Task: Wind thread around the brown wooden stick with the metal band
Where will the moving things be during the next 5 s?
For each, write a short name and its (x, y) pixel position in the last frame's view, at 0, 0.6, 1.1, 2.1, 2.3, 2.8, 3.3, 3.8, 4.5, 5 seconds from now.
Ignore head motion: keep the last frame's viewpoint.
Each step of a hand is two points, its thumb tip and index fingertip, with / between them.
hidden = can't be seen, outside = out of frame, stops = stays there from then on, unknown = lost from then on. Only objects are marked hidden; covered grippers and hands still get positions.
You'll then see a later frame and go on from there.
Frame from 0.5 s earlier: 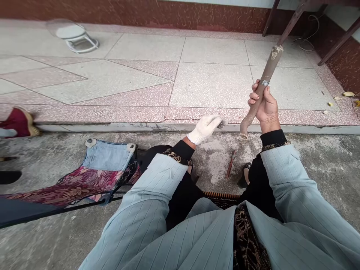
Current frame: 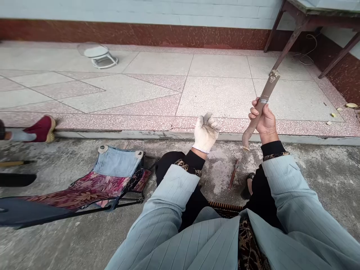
brown wooden stick with metal band: (260, 109) (250, 117) (249, 116) (247, 144) (242, 135) (245, 118) (244, 117) (246, 119) (242, 121) (244, 119)
left hand: (200, 114)/(210, 114) (190, 110)/(195, 103) (231, 129)/(231, 113) (234, 144)/(233, 147) (235, 140)/(236, 142) (231, 136)/(234, 120) (231, 132)/(236, 128) (233, 137)/(234, 131) (226, 128)/(220, 128) (223, 128)/(218, 129)
right hand: (265, 101)/(258, 100) (253, 113)/(244, 110) (253, 112)/(243, 108) (250, 150)/(243, 149) (242, 138)/(231, 133) (246, 109)/(239, 110) (246, 108)/(241, 108) (246, 107)/(240, 108) (242, 109)/(236, 110) (245, 107)/(238, 110)

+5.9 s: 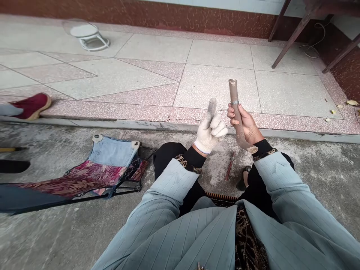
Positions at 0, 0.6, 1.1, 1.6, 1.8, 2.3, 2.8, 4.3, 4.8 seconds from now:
brown wooden stick with metal band: (237, 116) (247, 112) (245, 118) (242, 120) (241, 120) (241, 149) (246, 114) (244, 144) (251, 115)
left hand: (210, 111)/(225, 110) (219, 119)/(217, 116) (220, 136)/(219, 136) (222, 129)/(224, 130) (224, 137)/(225, 138) (224, 131)/(226, 132) (231, 136)/(232, 139) (230, 134)/(229, 136) (235, 127)/(234, 132)
right hand: (237, 103)/(231, 104) (247, 101)/(242, 102) (246, 111)/(242, 111) (239, 112)/(234, 114) (235, 121)/(235, 118) (242, 155)/(238, 154) (241, 113)/(240, 114) (246, 148)/(244, 148) (247, 114)/(248, 116)

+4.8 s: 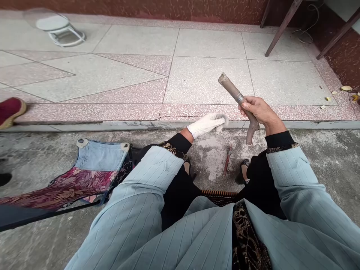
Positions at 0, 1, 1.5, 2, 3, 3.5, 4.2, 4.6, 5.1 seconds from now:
brown wooden stick with metal band: (244, 106) (239, 136) (252, 102) (237, 138) (232, 138) (244, 106) (237, 121) (248, 104) (234, 140)
thin reddish thread bobbin stick: (227, 161) (227, 161) (227, 161) (227, 161) (222, 161) stops
left hand: (228, 121)/(227, 126) (220, 123)/(221, 124) (229, 128)/(230, 133) (221, 120)/(220, 120) (218, 123)/(218, 124) (226, 129)/(225, 132) (223, 124)/(222, 128) (229, 129)/(228, 134) (220, 125)/(220, 128)
right hand: (240, 105)/(241, 107) (242, 143)/(234, 141) (246, 101)/(245, 102) (238, 142)/(236, 143) (234, 145)/(233, 145) (238, 105)/(240, 107) (234, 128)/(233, 127) (240, 102)/(242, 104) (239, 148)/(235, 147)

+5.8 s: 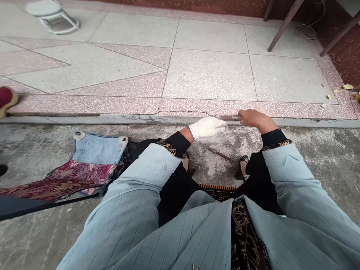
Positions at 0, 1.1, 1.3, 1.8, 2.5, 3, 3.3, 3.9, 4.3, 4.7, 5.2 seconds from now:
brown wooden stick with metal band: (238, 118) (238, 123) (234, 136) (242, 107) (233, 137) (252, 96) (237, 135) (246, 116) (243, 116) (240, 117) (234, 134)
thin reddish thread bobbin stick: (220, 154) (223, 143) (223, 140) (223, 144) (224, 138) (226, 137) (226, 140) (227, 140) (226, 139) stops
left hand: (225, 129)/(224, 131) (224, 130)/(222, 130) (221, 125)/(219, 125) (228, 121)/(228, 126) (218, 116)/(219, 118) (230, 128)/(228, 133) (217, 124)/(216, 123) (222, 142)/(221, 141) (217, 141)/(218, 140) (220, 138)/(220, 140) (220, 143)/(218, 142)
right hand: (241, 123)/(240, 120) (240, 127)/(239, 126) (238, 141)/(236, 141) (238, 112)/(238, 112) (239, 140)/(232, 139) (244, 101)/(244, 101) (239, 137)/(237, 137) (240, 117)/(242, 119) unknown

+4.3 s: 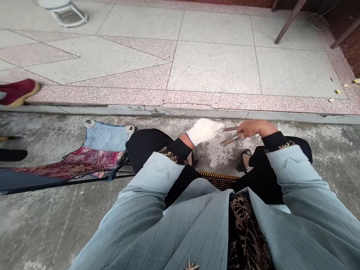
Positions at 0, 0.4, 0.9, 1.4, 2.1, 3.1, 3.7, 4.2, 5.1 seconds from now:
brown wooden stick with metal band: (245, 104) (242, 104) (236, 124) (254, 93) (232, 138) (233, 139) (244, 108) (242, 117) (236, 136)
thin reddish thread bobbin stick: (228, 129) (227, 129) (226, 129) (228, 128) (225, 129) (224, 127) (225, 127) (220, 127) (222, 126)
left hand: (219, 130)/(220, 129) (222, 126)/(222, 128) (222, 132)/(220, 132) (224, 125)/(224, 129) (213, 117)/(211, 118) (217, 122)/(216, 122) (226, 133)/(225, 132) (219, 122)/(219, 124) (223, 128)/(223, 130)

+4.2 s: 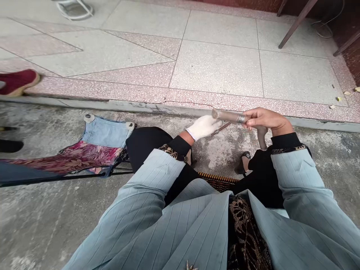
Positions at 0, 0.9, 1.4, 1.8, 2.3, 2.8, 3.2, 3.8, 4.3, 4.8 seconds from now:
brown wooden stick with metal band: (245, 119) (237, 138) (251, 106) (238, 134) (247, 108) (251, 116) (246, 109) (252, 110) (241, 120) (251, 107)
thin reddish thread bobbin stick: (222, 128) (223, 127) (220, 125) (219, 126) (219, 126) (217, 129) (215, 132) (212, 137) (208, 130) (206, 124)
left hand: (221, 123)/(220, 125) (224, 129)/(225, 131) (227, 132)/(225, 133) (220, 121)/(218, 122) (235, 141)/(228, 141) (229, 123)/(223, 133) (231, 134)/(227, 134) (228, 121)/(223, 132) (229, 132)/(223, 130) (230, 129)/(226, 134)
right hand: (244, 128)/(238, 128) (242, 143)/(236, 143) (246, 109)/(247, 110) (239, 137)/(237, 134) (242, 111)/(243, 112) (249, 126)/(243, 126) (243, 113)/(244, 112) (253, 115)/(246, 115) (241, 125)/(241, 123) (252, 110)/(249, 112)

